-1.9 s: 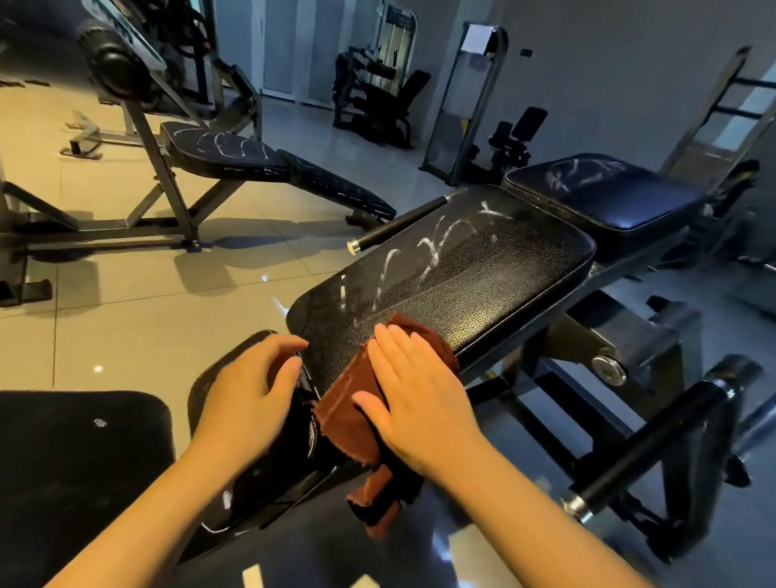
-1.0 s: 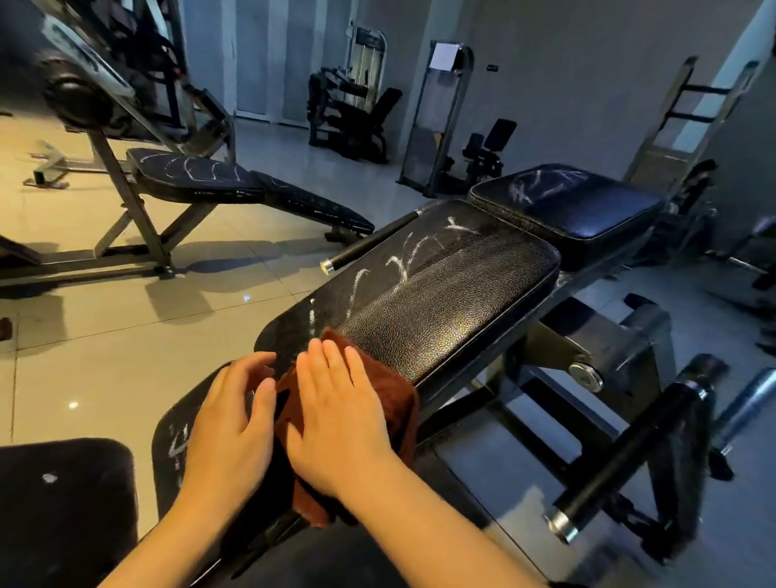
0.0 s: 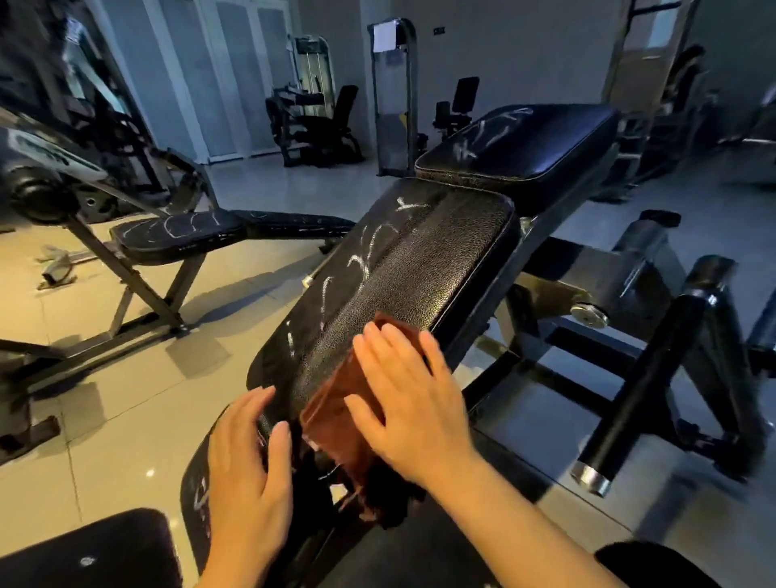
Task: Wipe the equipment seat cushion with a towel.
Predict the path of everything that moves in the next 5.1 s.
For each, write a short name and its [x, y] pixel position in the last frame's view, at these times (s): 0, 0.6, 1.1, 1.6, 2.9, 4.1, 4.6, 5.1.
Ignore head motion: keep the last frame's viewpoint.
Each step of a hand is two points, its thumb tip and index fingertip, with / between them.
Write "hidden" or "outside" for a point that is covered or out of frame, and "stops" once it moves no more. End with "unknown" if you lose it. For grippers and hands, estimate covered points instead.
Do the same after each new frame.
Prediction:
reddish-brown towel: [361, 418] [411, 355] [459, 263] [423, 320] [353, 415] [313, 501] outside outside
left hand: [282, 421]/[273, 384] [333, 392]/[317, 350] [329, 395]/[314, 351] [312, 396]/[298, 351] [194, 465]/[192, 437] [298, 450]/[285, 451] outside outside
right hand: [352, 393]/[362, 335] [397, 335]/[466, 309] [465, 232]/[526, 204] [424, 259]/[462, 209] [334, 401]/[358, 343] [341, 477]/[331, 430] outside outside

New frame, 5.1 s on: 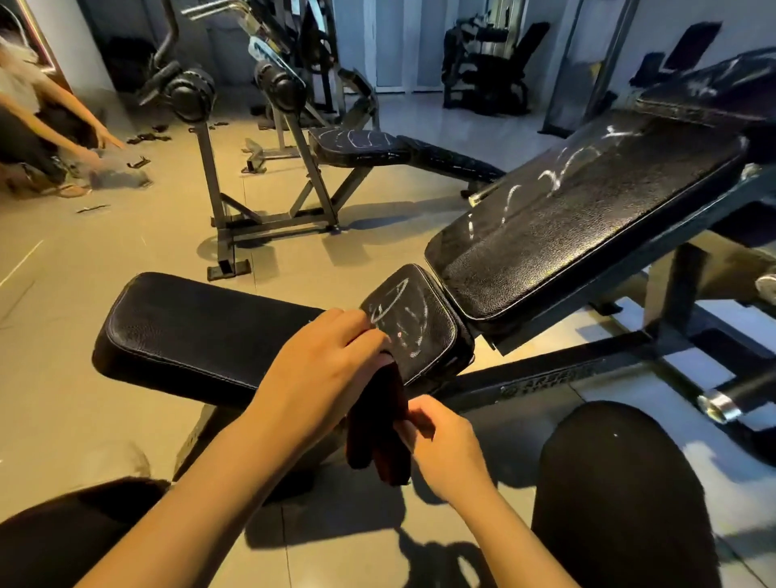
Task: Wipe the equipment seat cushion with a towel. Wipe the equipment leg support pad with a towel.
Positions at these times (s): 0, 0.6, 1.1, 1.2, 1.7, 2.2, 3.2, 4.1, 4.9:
reddish-brown towel: [378, 424] [326, 385] [362, 353] [379, 348] [405, 342] [406, 364] [409, 360] [418, 352] [403, 354]
left hand: [383, 354]/[377, 348] [314, 324]/[317, 310] [323, 324]/[345, 304] [326, 330]/[358, 300] [293, 358]/[328, 342] [270, 346]/[316, 350] [279, 348]/[325, 353] [278, 343]/[330, 353] [289, 346]/[331, 353]
right hand: [402, 417]/[399, 418] [364, 414]/[375, 403] [455, 304]/[454, 289] [418, 312]/[432, 295] [386, 320]/[437, 298] [398, 343]/[433, 320] [372, 378]/[398, 347] [401, 325]/[435, 305] [405, 354]/[455, 348]

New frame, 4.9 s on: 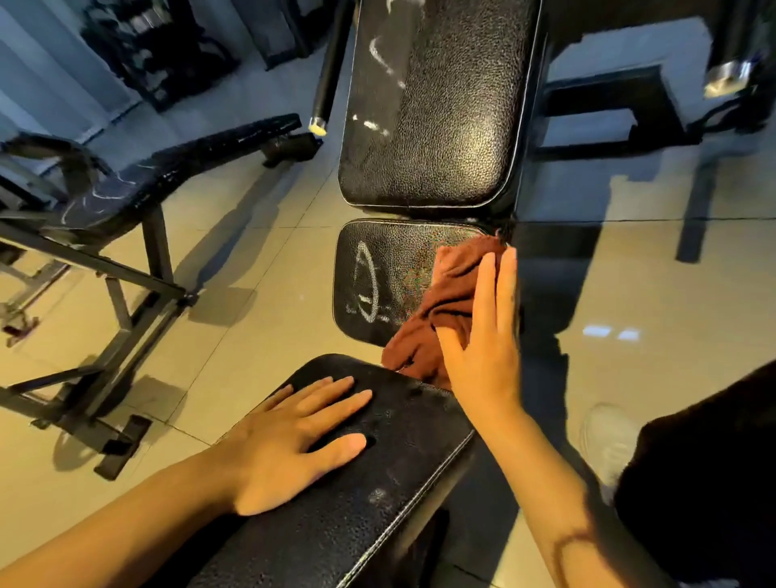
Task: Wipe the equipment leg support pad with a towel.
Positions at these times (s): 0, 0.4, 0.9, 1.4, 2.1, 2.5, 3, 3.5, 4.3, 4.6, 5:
reddish-brown towel: [446, 313] [460, 301] [465, 313] [497, 303] [519, 335] [488, 280] [480, 289] [482, 294] [477, 349] [466, 369] [467, 340]
left hand: [361, 441]/[387, 391] [381, 426]/[395, 385] [380, 419]/[392, 384] [536, 379]/[493, 328] [481, 322]/[474, 326] [452, 303]/[452, 306] [459, 307]/[455, 313] [451, 307]/[449, 312] [426, 364]/[433, 359] [405, 357]/[414, 351] [398, 305]/[416, 278]
right hand: [444, 311]/[493, 251] [446, 304]/[511, 251] [447, 334]/[510, 273] [481, 347]/[496, 260] [540, 248]/[534, 220] [485, 252]/[490, 214] [485, 240]/[476, 215] [482, 254]/[494, 219] [469, 350]/[513, 308] [469, 380]/[499, 326] [546, 276]/[535, 287]

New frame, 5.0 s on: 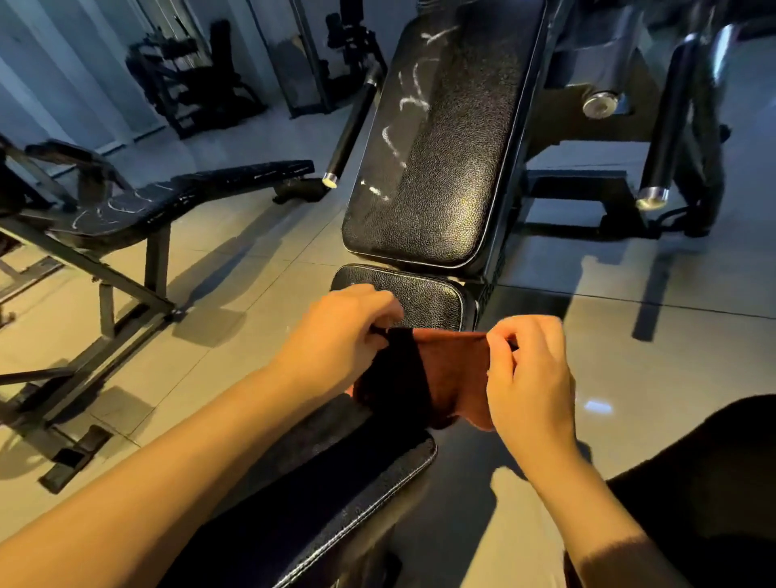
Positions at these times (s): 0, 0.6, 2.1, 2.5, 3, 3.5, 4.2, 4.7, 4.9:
reddish-brown towel: [430, 376] [421, 328] [427, 364] [420, 347] [429, 350] [426, 339] [436, 327] [434, 328] [455, 336]
left hand: [377, 339]/[395, 319] [317, 424]/[330, 369] [338, 465]/[364, 425] [348, 471]/[376, 418] [362, 462]/[383, 417] [362, 464]/[383, 416] [358, 463]/[381, 416] stops
right hand: [499, 330]/[490, 339] [396, 324]/[395, 272] [400, 393]/[386, 352] [419, 332]/[430, 291] [431, 342]/[474, 314] [430, 339]/[450, 298] [406, 321]/[409, 281] [395, 334]/[393, 286] [412, 347]/[416, 296]

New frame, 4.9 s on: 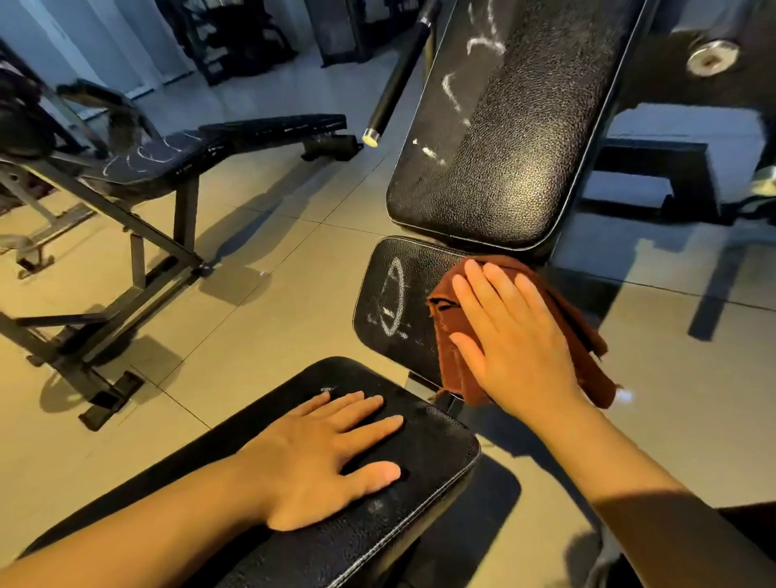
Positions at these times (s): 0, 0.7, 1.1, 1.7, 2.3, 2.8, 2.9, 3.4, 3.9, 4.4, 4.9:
reddish-brown towel: [509, 327] [479, 359] [526, 386] [510, 328] [512, 325] [492, 323] [488, 326] [485, 332] [492, 351] [490, 361] [488, 330]
left hand: [399, 466]/[419, 406] [405, 471]/[421, 411] [419, 473]/[429, 423] [413, 471]/[427, 417] [399, 472]/[414, 409] [394, 471]/[410, 410] [398, 468]/[410, 409] [397, 471]/[414, 408] [404, 471]/[422, 412] [420, 476]/[429, 425] [420, 476]/[428, 424]
right hand: [460, 335]/[467, 278] [461, 363]/[523, 317] [484, 358]/[539, 321] [476, 305]/[492, 256] [456, 406]/[434, 368] [431, 348]/[425, 305] [433, 383]/[423, 343] [435, 330]/[430, 286] [470, 336]/[464, 288] [481, 354]/[553, 321] [511, 283]/[525, 262]

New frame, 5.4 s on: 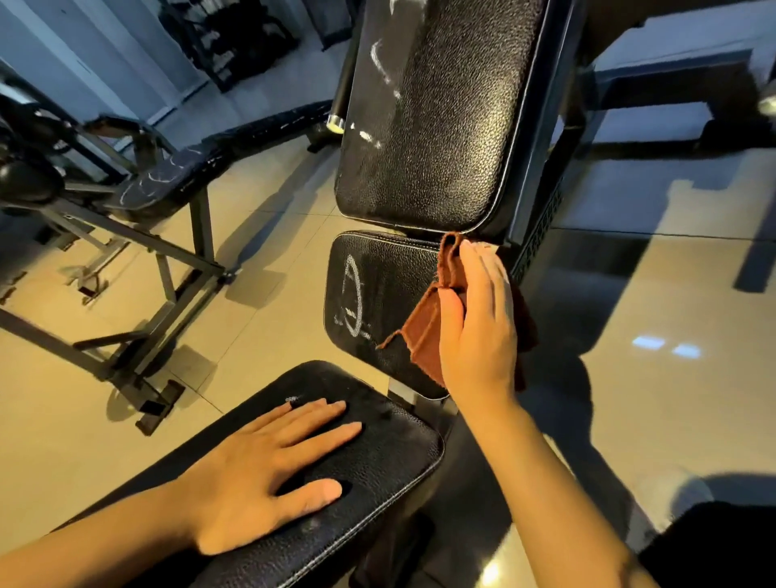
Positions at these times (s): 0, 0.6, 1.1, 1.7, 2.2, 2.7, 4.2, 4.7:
reddish-brown towel: [451, 318] [463, 324] [453, 333] [446, 296] [443, 367] [559, 506] outside outside
left hand: [338, 489]/[373, 425] [330, 500]/[374, 428] [335, 488]/[376, 421] [344, 482]/[368, 419] [343, 482]/[363, 418] [353, 452]/[375, 381] outside outside
right hand: [453, 276]/[472, 239] [447, 291]/[471, 254] [430, 342]/[437, 287] [385, 297]/[386, 232] [448, 426]/[403, 405] [523, 347]/[454, 305] outside outside

